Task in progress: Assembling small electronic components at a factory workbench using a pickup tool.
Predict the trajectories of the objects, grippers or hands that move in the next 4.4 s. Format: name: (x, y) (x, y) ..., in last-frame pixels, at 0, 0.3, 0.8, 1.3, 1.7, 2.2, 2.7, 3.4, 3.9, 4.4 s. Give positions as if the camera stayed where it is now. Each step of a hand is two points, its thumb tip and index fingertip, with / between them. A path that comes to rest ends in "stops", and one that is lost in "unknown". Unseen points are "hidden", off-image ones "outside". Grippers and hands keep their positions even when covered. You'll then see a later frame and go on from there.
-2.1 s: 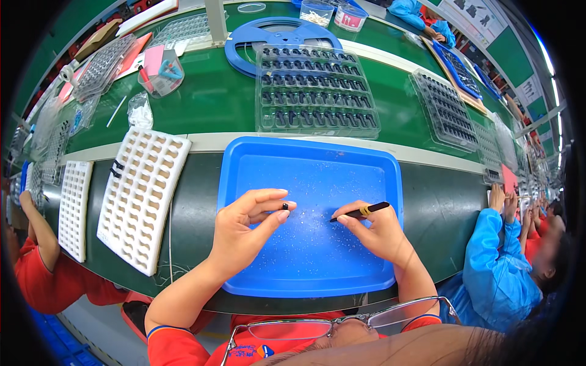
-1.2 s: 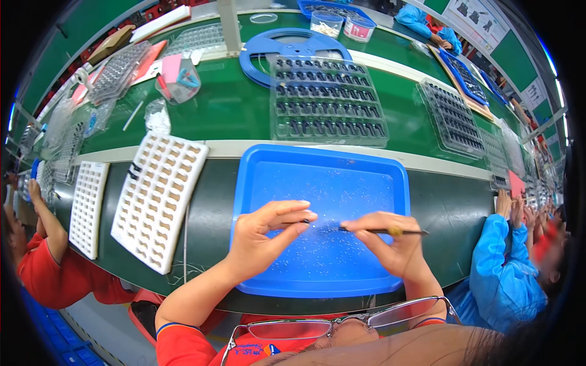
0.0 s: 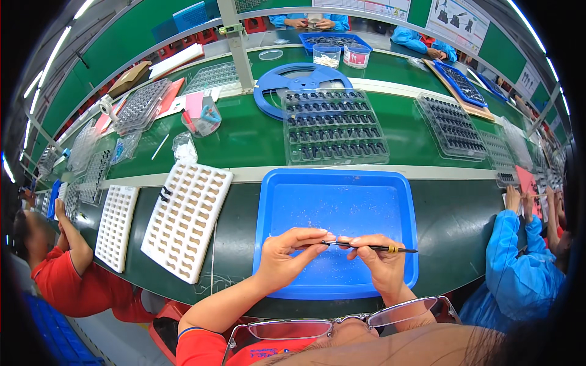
black tweezers with yellow band: (375, 247) (377, 249) (378, 248) (380, 235) (386, 234) (372, 235) (392, 238) (401, 212) (399, 220) (398, 217)
small black component: (321, 242) (322, 244) (318, 242) (315, 240) hidden hidden hidden (208, 205) stops
right hand: (358, 251)/(351, 242) (360, 252)/(354, 243) (361, 252)/(354, 244) (371, 238)/(365, 233) (385, 233)/(375, 226) (363, 235)/(353, 230) (380, 239)/(369, 232) (387, 215)/(381, 209) (385, 222)/(378, 219) (385, 220)/(379, 216)

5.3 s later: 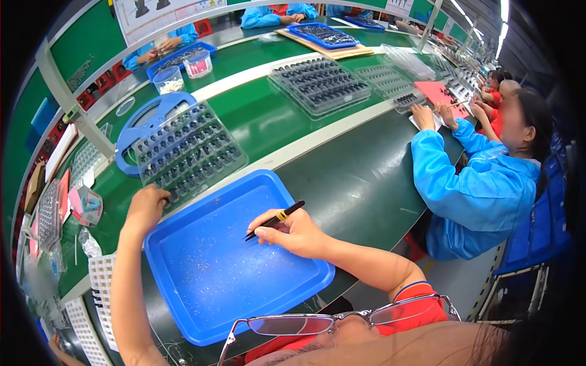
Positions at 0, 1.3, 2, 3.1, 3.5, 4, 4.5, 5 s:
black tweezers with yellow band: (276, 220) (275, 220) (282, 218) (256, 223) (259, 228) (263, 225) (264, 228) (262, 238)
small black component: hidden (148, 205) (180, 220) (198, 280) (214, 275) (210, 277) (213, 275) (217, 276)
clear plastic tray of black components: (188, 154) (179, 162) stops
left hand: (162, 204)/(166, 199) (148, 212)/(150, 205) (171, 223)/(174, 219) (194, 268)/(199, 264) (212, 274)/(213, 268) (219, 278)/(218, 274) stops
right hand: (259, 232)/(253, 229) (259, 235)/(252, 232) (264, 230)/(258, 226) (243, 238)/(237, 234) (248, 242)/(245, 240) (251, 242)/(250, 239) (253, 244)/(251, 240) (252, 252)/(247, 249)

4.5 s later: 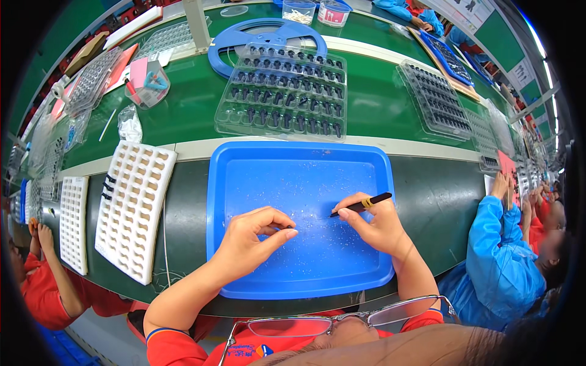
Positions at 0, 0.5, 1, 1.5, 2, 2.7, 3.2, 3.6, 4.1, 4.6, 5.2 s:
black tweezers with yellow band: (361, 205) (353, 213) (352, 214) (348, 216) (331, 212) (366, 245) (362, 245) (361, 246) (361, 246) (361, 234) (355, 229)
small black component: (284, 227) (287, 230) (288, 230) (290, 231) (291, 230) (297, 240) (298, 240) (299, 241) (301, 242) (295, 238) (291, 230)
left hand: (290, 235)/(291, 228) (292, 237)/(293, 229) (293, 237)/(294, 229) (294, 239)/(297, 229) (294, 238)/(299, 226) (300, 245)/(304, 224) (300, 244)/(303, 225) unknown
right hand: (342, 214)/(339, 209) (335, 222)/(330, 216) (334, 222)/(329, 215) (330, 222)/(327, 216) (323, 221)/(323, 216) (344, 248)/(338, 239) (338, 250)/(333, 241) (338, 252)/(333, 243) (339, 252)/(335, 242) (344, 239)/(340, 229) (335, 234)/(332, 228)

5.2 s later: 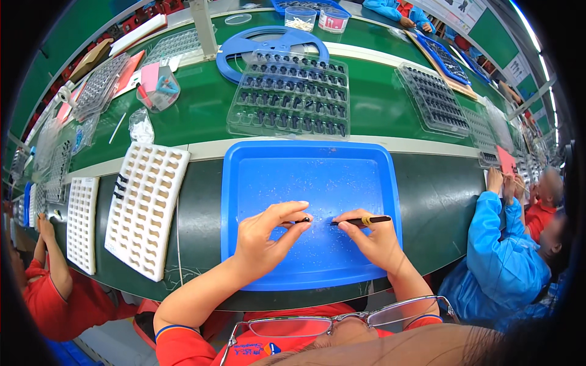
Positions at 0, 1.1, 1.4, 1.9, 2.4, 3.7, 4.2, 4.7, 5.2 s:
black tweezers with yellow band: (361, 221) (353, 223) (370, 229) (365, 226) (367, 235) (361, 231) (360, 231) (359, 229) (375, 232)
right hand: (343, 226)/(340, 220) (340, 228)/(339, 222) (350, 232)/(345, 223) (346, 230)/(339, 219) (346, 238)/(340, 229) (344, 233)/(341, 227) (344, 233)/(340, 226) (342, 232)/(340, 224) (362, 232)/(354, 226)

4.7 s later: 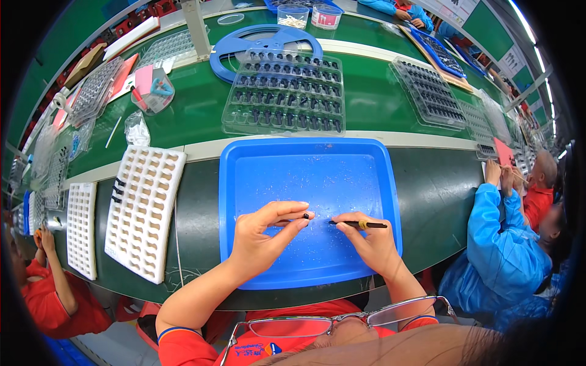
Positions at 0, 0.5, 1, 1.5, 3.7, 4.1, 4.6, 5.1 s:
black tweezers with yellow band: (358, 224) (373, 226) (365, 223) (364, 226) (347, 230) (346, 231) (346, 230) (351, 229)
small black component: (306, 216) (306, 222) (305, 220) (305, 221) hidden (316, 240) stops
right hand: (341, 227)/(338, 220) (361, 227)/(352, 220) (346, 228)/(339, 218) (344, 231)/(339, 219) (323, 243)/(326, 229) (322, 242)/(324, 231) (324, 240)/(325, 230) (333, 235)/(330, 223)

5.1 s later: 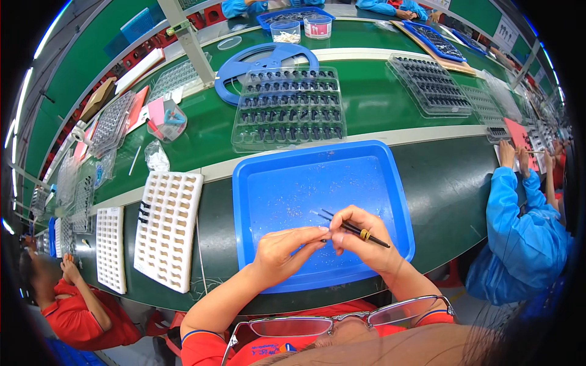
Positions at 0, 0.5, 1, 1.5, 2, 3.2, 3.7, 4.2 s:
black tweezers with yellow band: (354, 230) (376, 237) (376, 239) (375, 239) (377, 240) (369, 240) (369, 229) (364, 231)
small black component: (323, 240) (317, 232) (318, 233) (318, 233) (319, 232) (319, 233) (312, 230) (312, 227)
left hand: (320, 247)/(323, 230) (315, 238)/(318, 221) (316, 239)/(320, 221) (316, 239)/(320, 221) (315, 238)/(320, 222) (317, 238)/(321, 223) (311, 236)/(311, 217) (308, 234)/(307, 215)
right hand: (336, 236)/(333, 225) (358, 240)/(355, 234) (356, 240)/(355, 234) (357, 242)/(354, 235) (358, 243)/(355, 236) (351, 243)/(349, 238) (347, 232)/(341, 229) (344, 234)/(337, 227)

